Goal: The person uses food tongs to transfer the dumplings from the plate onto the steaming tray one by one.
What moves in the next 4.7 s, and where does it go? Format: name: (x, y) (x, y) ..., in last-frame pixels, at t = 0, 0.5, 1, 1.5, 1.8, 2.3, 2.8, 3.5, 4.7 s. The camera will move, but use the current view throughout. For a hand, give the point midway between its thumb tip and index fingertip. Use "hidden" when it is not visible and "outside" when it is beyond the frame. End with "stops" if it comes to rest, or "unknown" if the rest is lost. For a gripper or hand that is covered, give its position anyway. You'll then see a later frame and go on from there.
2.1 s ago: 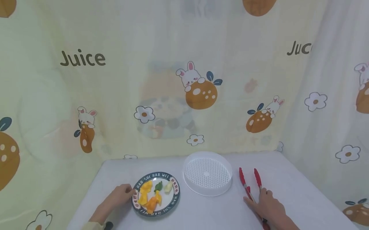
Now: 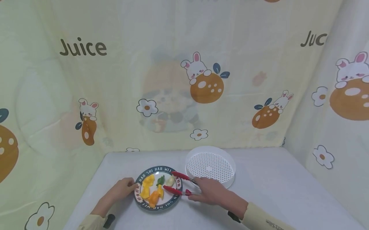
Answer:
red-tipped metal tongs: (190, 187) (190, 187) (192, 185) (192, 186) (192, 186) (194, 183) (209, 170) (221, 177) (187, 179)
pale white dumpling: (170, 181) (171, 181) (172, 179) (172, 179) (172, 179) (173, 175) (189, 157) (203, 169) hidden
right hand: (196, 188) (197, 189) (198, 189) (199, 189) (198, 189) (199, 185) (214, 171) (227, 178) (195, 180)

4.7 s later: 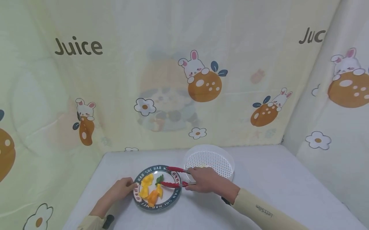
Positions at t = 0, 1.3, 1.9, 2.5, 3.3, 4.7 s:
red-tipped metal tongs: (186, 178) (181, 180) (194, 170) (213, 161) (221, 165) (188, 193)
green dumpling: (160, 180) (159, 180) (170, 165) (193, 153) (207, 158) (207, 160)
right hand: (193, 179) (190, 180) (200, 171) (219, 163) (231, 167) (195, 194)

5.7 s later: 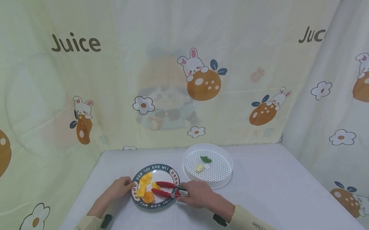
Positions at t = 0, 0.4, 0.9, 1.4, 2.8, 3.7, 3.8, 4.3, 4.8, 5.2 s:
red-tipped metal tongs: (176, 191) (176, 190) (192, 174) (214, 161) (208, 158) (174, 198) stops
yellow dumpling: (156, 186) (156, 185) (172, 165) (199, 155) (193, 159) stops
right hand: (184, 192) (184, 191) (199, 175) (221, 164) (216, 161) (183, 200) (181, 201) stops

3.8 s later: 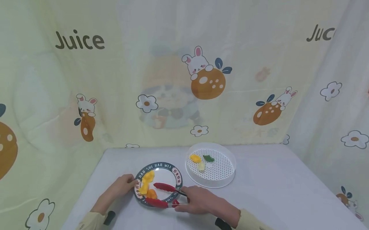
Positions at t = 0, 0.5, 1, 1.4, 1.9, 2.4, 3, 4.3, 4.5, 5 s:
red-tipped metal tongs: (176, 197) (175, 197) (175, 197) (176, 196) (185, 187) (206, 171) (230, 168) (219, 161) (198, 169) (170, 174)
orange dumpling: (152, 194) (152, 192) (153, 190) (153, 190) (162, 178) (185, 161) (214, 163) (214, 167) stops
right hand: (184, 200) (183, 200) (182, 200) (182, 199) (191, 190) (213, 174) (240, 171) (224, 165) (205, 171) (178, 175)

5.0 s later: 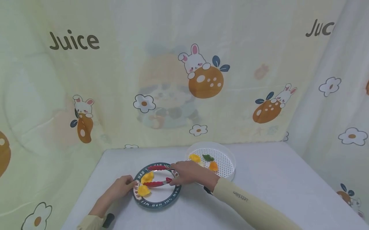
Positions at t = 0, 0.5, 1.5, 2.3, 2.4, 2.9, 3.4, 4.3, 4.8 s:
red-tipped metal tongs: (169, 174) (169, 176) (172, 174) (197, 166) (201, 164) (222, 160) (234, 159) (232, 160) (234, 157)
yellow dumpling: (148, 178) (148, 177) (151, 173) (175, 162) (179, 159) (202, 152) (218, 153) (220, 156) (220, 157)
right hand: (177, 175) (176, 177) (179, 174) (203, 168) (207, 166) (228, 163) (242, 162) (241, 165) (241, 161)

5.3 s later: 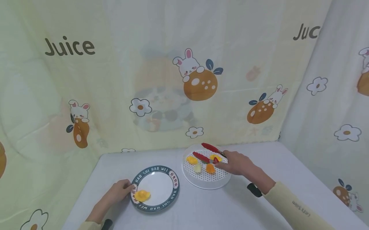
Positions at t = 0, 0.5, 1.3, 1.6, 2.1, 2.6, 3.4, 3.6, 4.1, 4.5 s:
red-tipped metal tongs: (218, 157) (201, 168) (174, 194) (170, 195) (169, 196) (169, 197) (178, 189) (182, 184) (197, 173) (208, 171)
yellow dumpling: (142, 195) (142, 195) (142, 195) (142, 195) (142, 194) (143, 193) (152, 182) (157, 177) (172, 164) (184, 159)
right hand: (225, 160) (207, 171) (181, 194) (177, 196) (175, 197) (176, 198) (184, 190) (188, 186) (202, 175) (213, 172)

